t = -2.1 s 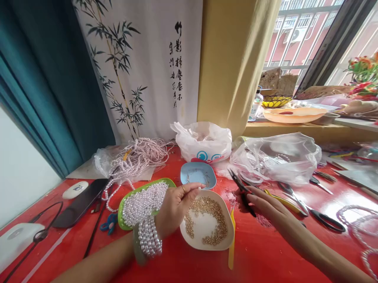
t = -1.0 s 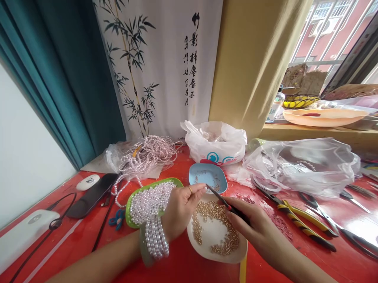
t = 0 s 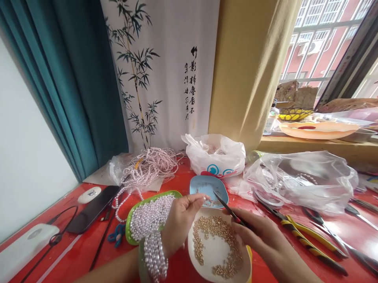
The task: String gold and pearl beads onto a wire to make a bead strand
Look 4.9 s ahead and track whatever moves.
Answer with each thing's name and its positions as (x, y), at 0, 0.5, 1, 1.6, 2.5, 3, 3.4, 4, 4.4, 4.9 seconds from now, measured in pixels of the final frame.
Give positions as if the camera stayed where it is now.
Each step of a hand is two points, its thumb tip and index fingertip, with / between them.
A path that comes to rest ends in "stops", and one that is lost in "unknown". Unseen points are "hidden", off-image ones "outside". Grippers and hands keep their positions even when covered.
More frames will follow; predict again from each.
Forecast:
black-handled pliers: (234, 215) (232, 224) (233, 226) (234, 225) (237, 227) (243, 225) (240, 228) stops
pearl and gold bead strand: (207, 199) (186, 243) (186, 243) (208, 202) (208, 204) (226, 220) (210, 215) (208, 221) stops
left hand: (205, 198)/(208, 197) (205, 200)/(209, 196) (207, 202)/(211, 198) (209, 204)/(214, 201) (207, 206)/(212, 205) (208, 206)/(209, 214) (211, 206)/(213, 208) (211, 209)/(211, 204) stops
right hand: (231, 223)/(223, 217) (236, 219)/(221, 230) (236, 218)/(220, 231) (233, 234)/(223, 233) (238, 234)/(222, 230) (242, 230)/(226, 227) (239, 233)/(222, 222) (240, 235)/(221, 219) stops

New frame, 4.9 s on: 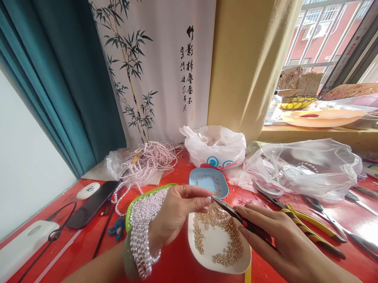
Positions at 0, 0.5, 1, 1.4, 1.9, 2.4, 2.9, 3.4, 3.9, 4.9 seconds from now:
black-handled pliers: (240, 219) (240, 219) (236, 221) (237, 226) (237, 219) (236, 215) (236, 221) (246, 212) (244, 207) (239, 218)
pearl and gold bead strand: (207, 215) (207, 214) (209, 216) (208, 218) (207, 216) (206, 218) (221, 235) (225, 227) (228, 231) (210, 217)
left hand: (213, 201)/(211, 195) (212, 203)/(209, 198) (209, 201)/(209, 200) (209, 204)/(209, 202) (211, 200)/(207, 195) (210, 197)/(208, 197) (219, 212)/(217, 207) (216, 211)/(216, 209) (230, 235)/(230, 235) (211, 197)/(211, 196)
right hand: (243, 225)/(223, 210) (242, 224)/(225, 214) (238, 225)/(218, 218) (237, 229)/(227, 225) (237, 224)/(216, 206) (237, 220)/(220, 210) (243, 222)/(241, 241) (253, 216)/(240, 226) (250, 212)/(239, 221) (238, 222)/(228, 224)

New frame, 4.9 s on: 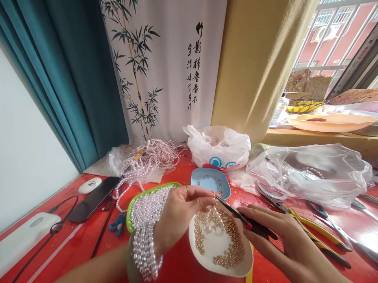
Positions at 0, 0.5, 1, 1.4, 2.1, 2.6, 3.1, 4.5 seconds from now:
black-handled pliers: (245, 221) (245, 220) (244, 221) (245, 221) (245, 222) (244, 223) (242, 225) (242, 229)
pearl and gold bead strand: (214, 219) (216, 225) (215, 225) (208, 214) (211, 215) (206, 214) (193, 181) (207, 188)
left hand: (216, 199)/(215, 197) (216, 199)/(217, 199) (216, 200)/(217, 198) (217, 201)/(215, 201) (217, 204)/(222, 205) (220, 206)/(224, 201) (211, 205)/(220, 201) (209, 209)/(217, 218)
right hand: (244, 225)/(233, 227) (246, 223)/(229, 215) (247, 226)/(227, 218) (246, 229)/(231, 224) (248, 233)/(228, 211) (248, 232)/(227, 211) (244, 234)/(225, 214) (250, 237)/(235, 218)

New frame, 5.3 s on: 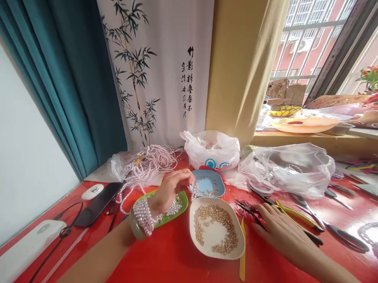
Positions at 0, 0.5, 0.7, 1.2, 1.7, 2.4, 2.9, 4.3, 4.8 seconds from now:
black-handled pliers: (252, 211) (253, 223) stops
pearl and gold bead strand: (194, 189) (201, 198) (201, 198) (213, 200) (217, 199) (248, 169) hidden (239, 189) (236, 202)
small clear plastic pouch: hidden hidden hidden hidden hidden hidden hidden (220, 195) (214, 211)
left hand: (189, 175)/(189, 185) (194, 177)/(188, 185) (195, 172)/(189, 184) (202, 186)/(206, 188) (219, 206)/(218, 197) (219, 213)/(221, 212) (215, 209)/(217, 208) (202, 185)/(198, 172) (229, 230)/(233, 233)
right hand: (253, 220)/(252, 213) (216, 204)/(212, 191) (204, 202)/(204, 208) (220, 208)/(215, 211) (217, 204)/(209, 203) (234, 167)/(233, 168) unknown

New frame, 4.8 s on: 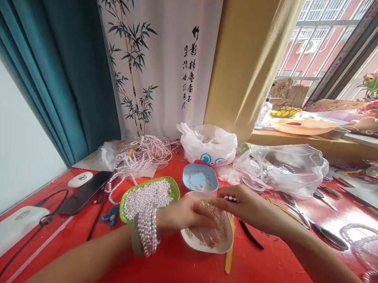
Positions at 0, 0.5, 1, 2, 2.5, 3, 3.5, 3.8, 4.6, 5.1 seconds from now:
pearl and gold bead strand: (230, 199) (238, 200) (236, 208) (221, 207) (218, 210) (208, 203) (214, 213) (216, 210) (209, 208) (202, 207)
small clear plastic pouch: (207, 206) (207, 207) (211, 214) (209, 207) (207, 209) (206, 209) (210, 211) (212, 206) (207, 207) (201, 203)
left hand: (221, 226)/(224, 229) (218, 221)/(220, 227) (227, 238)/(234, 237) (222, 224)/(226, 212) (222, 220)/(223, 212) (219, 213)/(219, 199) (223, 222)/(224, 197) (211, 192)/(217, 192) (212, 195)/(221, 192) (193, 179)/(197, 178)
right hand: (213, 198)/(230, 212) (229, 184)/(221, 192) (222, 197)/(207, 189) (217, 196)/(209, 183) (219, 191)/(204, 182) (217, 195)/(205, 188) (220, 188)/(210, 178) (223, 184)/(217, 179) (217, 189)/(212, 192) (260, 154)/(257, 155)

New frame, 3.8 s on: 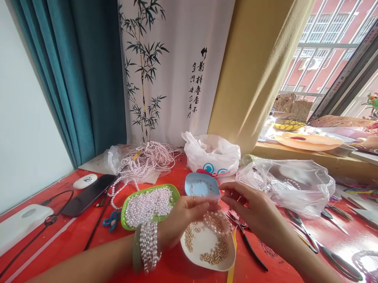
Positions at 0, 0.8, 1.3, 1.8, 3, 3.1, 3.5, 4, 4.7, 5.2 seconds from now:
pearl and gold bead strand: (217, 222) (210, 220) (204, 219) (198, 212) (219, 252) (221, 255) (213, 252) (210, 250) (218, 253) (220, 261)
small clear plastic pouch: (214, 219) (209, 219) (203, 215) (198, 209) (213, 241) (215, 244) (212, 245) (211, 250) (216, 254) (218, 260)
left hand: (213, 204)/(219, 204) (215, 207)/(223, 204) (195, 189)/(199, 188) (195, 184)/(201, 187) (207, 228)/(208, 227) (208, 233)/(209, 230) (206, 232)/(207, 227) (196, 229)/(200, 227) (197, 229)/(196, 239) (193, 231)/(199, 246)
right hand: (225, 196)/(219, 191) (219, 201)/(214, 203) (263, 169)/(260, 169) (210, 136)/(210, 137) (220, 233)/(221, 236) (221, 235)/(220, 236) (224, 234)/(220, 239) (226, 238)/(218, 230) (241, 239)/(238, 249) (250, 248)/(249, 268)

